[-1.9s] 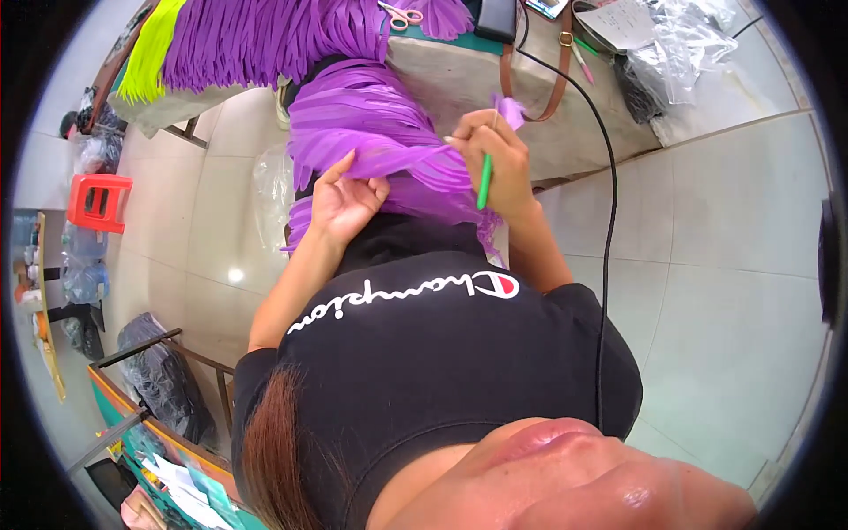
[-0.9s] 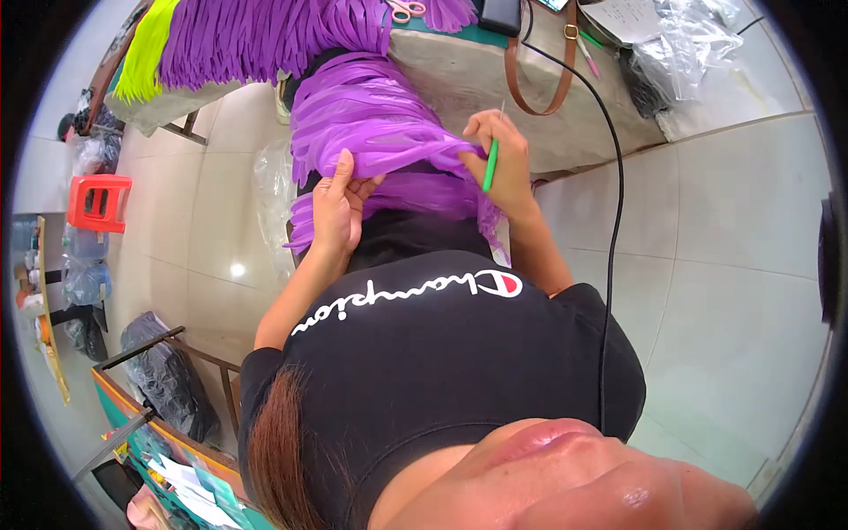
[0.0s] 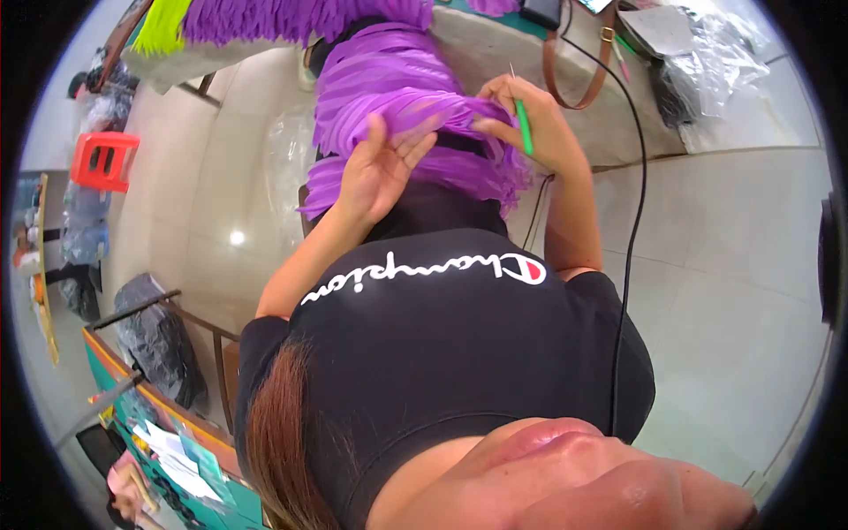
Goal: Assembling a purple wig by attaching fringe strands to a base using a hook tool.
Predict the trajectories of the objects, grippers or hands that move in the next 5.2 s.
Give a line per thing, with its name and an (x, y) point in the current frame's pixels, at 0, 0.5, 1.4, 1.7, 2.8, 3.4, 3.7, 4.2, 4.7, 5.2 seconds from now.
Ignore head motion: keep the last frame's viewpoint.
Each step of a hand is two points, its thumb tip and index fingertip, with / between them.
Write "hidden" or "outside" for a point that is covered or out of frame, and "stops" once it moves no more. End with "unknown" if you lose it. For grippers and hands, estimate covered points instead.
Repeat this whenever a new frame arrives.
green-handled hook tool: (522, 122) (491, 128) (490, 125) (501, 112) (507, 159) (561, 182) (549, 157) (502, 128) (498, 126) (508, 147)
bundle of purple fringe strands: (411, 117) (396, 122) (395, 124) (398, 125) (394, 122) (410, 122) (417, 130) (407, 134) stops
left hand: (375, 114)/(410, 109) (416, 136)/(427, 132) (422, 143)/(428, 136) (426, 149)/(431, 146) (420, 149)/(417, 146) (370, 128)/(373, 115) (414, 134)/(421, 130) (425, 145)/(430, 134) (423, 149)/(426, 137) (414, 132)/(422, 125)
right hand: (490, 118)/(516, 108) (454, 126)/(454, 125) (454, 125)/(451, 127) (464, 109)/(462, 110) (485, 121)/(498, 129) (556, 171)/(562, 174) (526, 124)/(513, 129) (465, 126)/(456, 131) (457, 128)/(449, 130) (466, 125)/(460, 124)

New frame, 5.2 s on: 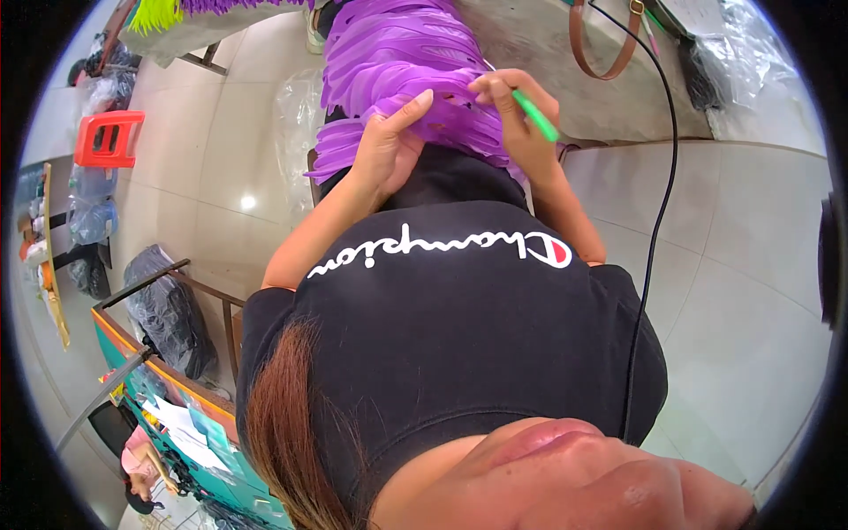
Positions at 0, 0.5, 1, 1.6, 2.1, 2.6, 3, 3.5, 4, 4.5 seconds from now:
green-handled hook tool: (531, 113) (476, 133) (473, 140) (524, 125) (507, 106) (504, 107) (504, 112) (532, 91) (507, 94) (518, 131)
left hand: (428, 94)/(438, 86) (424, 95)/(434, 95) (417, 89)/(428, 90) (413, 90)/(426, 89) (436, 104)/(438, 101) (436, 106)/(438, 106) (437, 105)/(440, 108) (434, 106)/(434, 100) (460, 137)/(451, 129) (429, 87)/(451, 88)
right hand: (486, 87)/(479, 86) (451, 111)/(453, 94) (453, 112)/(452, 100) (497, 93)/(492, 92) (473, 106)/(468, 104) (473, 105)/(469, 103) (472, 108)/(469, 105) (490, 87)/(483, 86) (460, 80)/(487, 83) (474, 108)/(496, 114)

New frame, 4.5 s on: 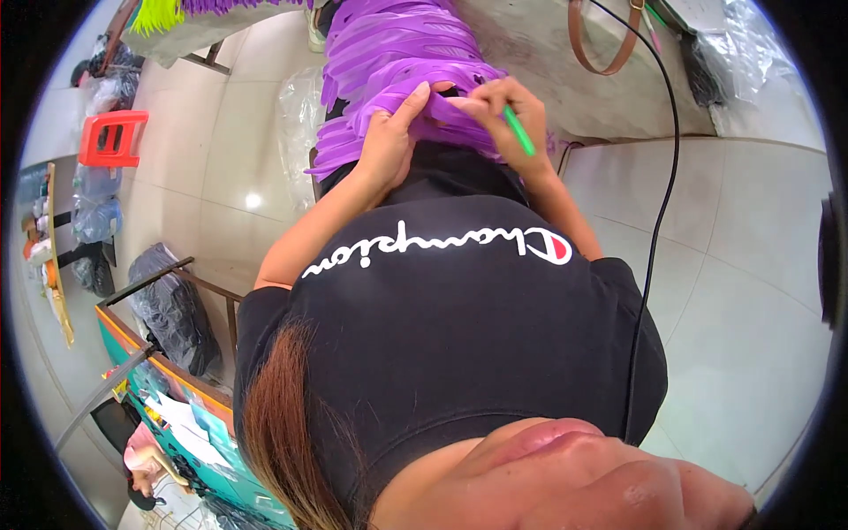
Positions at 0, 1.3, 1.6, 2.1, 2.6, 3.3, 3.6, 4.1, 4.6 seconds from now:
green-handled hook tool: (515, 127) (526, 126) (548, 114) (507, 106) (516, 122) (504, 121) (518, 88) (502, 101) (501, 106)
bundle of purple fringe strands: (424, 85) (430, 94) (442, 82) (429, 82) stops
left hand: (424, 84)/(447, 84) (382, 79)/(408, 76) (361, 74)/(410, 63) (455, 113)/(457, 93) (431, 96)/(434, 89) (432, 99)/(430, 90) (439, 103)/(436, 93) (439, 104)/(431, 96) (443, 106)/(432, 103)
right hand: (471, 104)/(493, 110) (497, 111)/(518, 114) (496, 98)/(531, 106) (449, 92)/(486, 94) (485, 98)/(482, 92) (464, 109)/(466, 103) (480, 85)/(473, 84) (459, 104)/(482, 95) (461, 102)/(488, 96)

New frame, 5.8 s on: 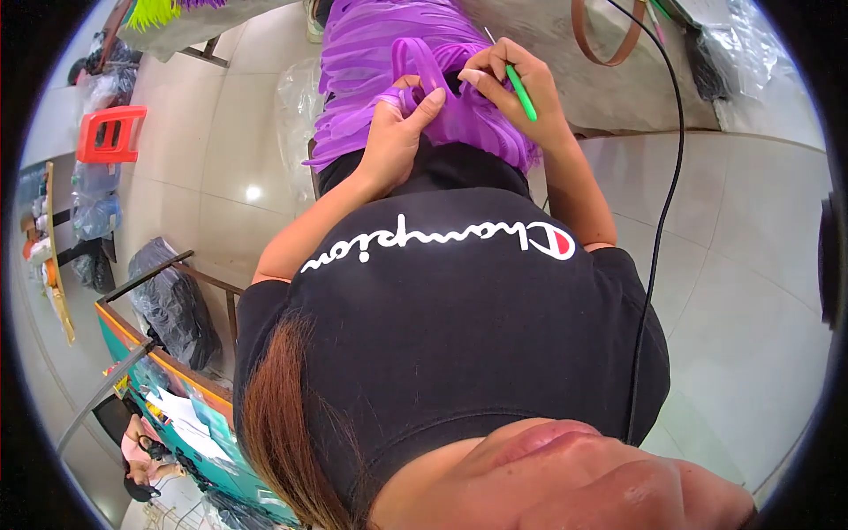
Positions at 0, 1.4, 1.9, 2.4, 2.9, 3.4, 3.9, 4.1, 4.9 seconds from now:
green-handled hook tool: (518, 87) (521, 144) (600, 164) (564, 64) (572, 119) (534, 107) (553, 78) (561, 84) (514, 83)
bundle of purple fringe strands: (435, 77) (440, 76) (444, 93) (442, 88) (436, 90) (419, 86) (420, 67) (416, 61) (404, 77)
left hand: (439, 90)/(439, 84) (465, 117)/(452, 80) (368, 55)/(414, 51) (389, 70)/(406, 60) (362, 70)/(375, 61) (367, 70)/(383, 48) (388, 71)/(411, 57) (369, 62)/(404, 53) (428, 87)/(426, 72)
right hand: (472, 74)/(501, 76) (487, 122)/(516, 126) (548, 138)/(591, 146) (551, 42)/(572, 60) (563, 75)/(576, 94) (504, 96)/(530, 102) (509, 47)/(540, 65) (523, 45)/(538, 71) (463, 79)/(455, 74)

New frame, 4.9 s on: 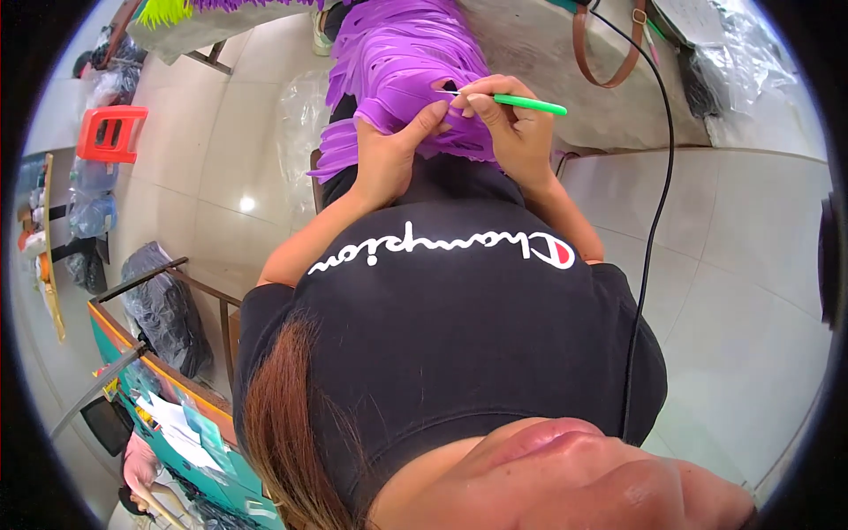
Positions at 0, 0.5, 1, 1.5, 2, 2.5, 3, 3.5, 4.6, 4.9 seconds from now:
green-handled hook tool: (521, 102) (520, 122) (500, 126) (505, 123) (581, 126) (576, 174) (582, 128) (518, 95) (530, 110) (486, 123)
bundle of purple fringe strands: (417, 93) (418, 92) (420, 90) (423, 90) (429, 102) (458, 108) (445, 104) (426, 84) (433, 85) (426, 83)
left hand: (439, 103)/(438, 88) (442, 107)/(438, 95) (445, 110)/(440, 96) (431, 105)/(431, 87) (392, 84)/(403, 74) (377, 82)/(384, 68) (408, 90)/(422, 92) (433, 96)/(437, 87) (429, 96)/(429, 85) (435, 97)/(439, 86)
right hand: (473, 97)/(466, 92) (477, 92)/(478, 86) (455, 95)/(484, 109) (451, 94)/(490, 107) (553, 92)/(559, 107) (583, 169)/(585, 168) (569, 100)/(564, 116) (467, 90)/(468, 82) (484, 82)/(480, 84) (452, 93)/(472, 95)

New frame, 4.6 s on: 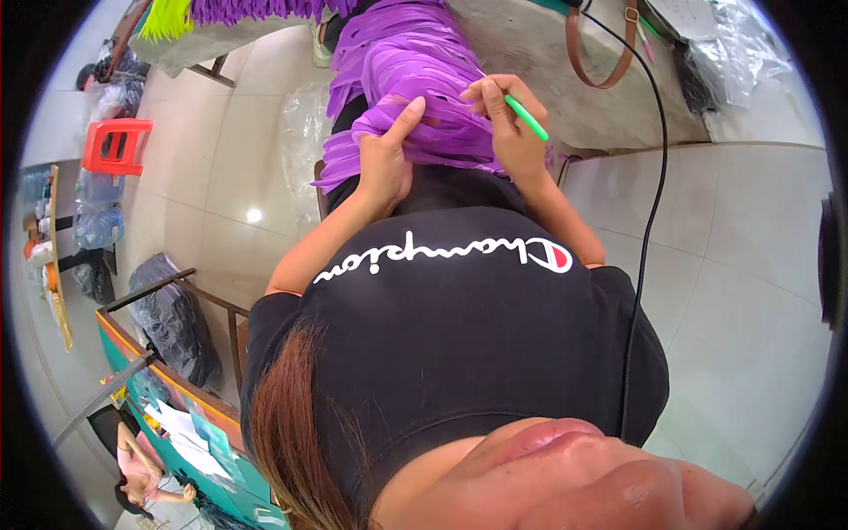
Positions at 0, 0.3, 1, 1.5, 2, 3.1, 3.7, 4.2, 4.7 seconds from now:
green-handled hook tool: (523, 115) (481, 131) (593, 145) (592, 139) (520, 147) (570, 84) (486, 108) (498, 111) (495, 109)
bundle of purple fringe strands: (427, 95) (420, 94) (432, 115) (436, 121) (440, 116) (451, 107) (406, 99) (407, 107) (415, 107)
left hand: (423, 106)/(423, 96) (429, 107)/(433, 96) (407, 101)/(416, 91) (394, 98)/(411, 92) (394, 95)/(411, 86) (385, 97)/(405, 95) (420, 105)/(424, 99) unknown
right hand: (476, 90)/(473, 92) (446, 102)/(466, 103) (572, 123)/(579, 124) (564, 114)/(574, 123) (494, 128)/(505, 129) (521, 84)/(551, 77) (452, 100)/(446, 93) (458, 109)/(458, 106) (466, 110)/(465, 106)

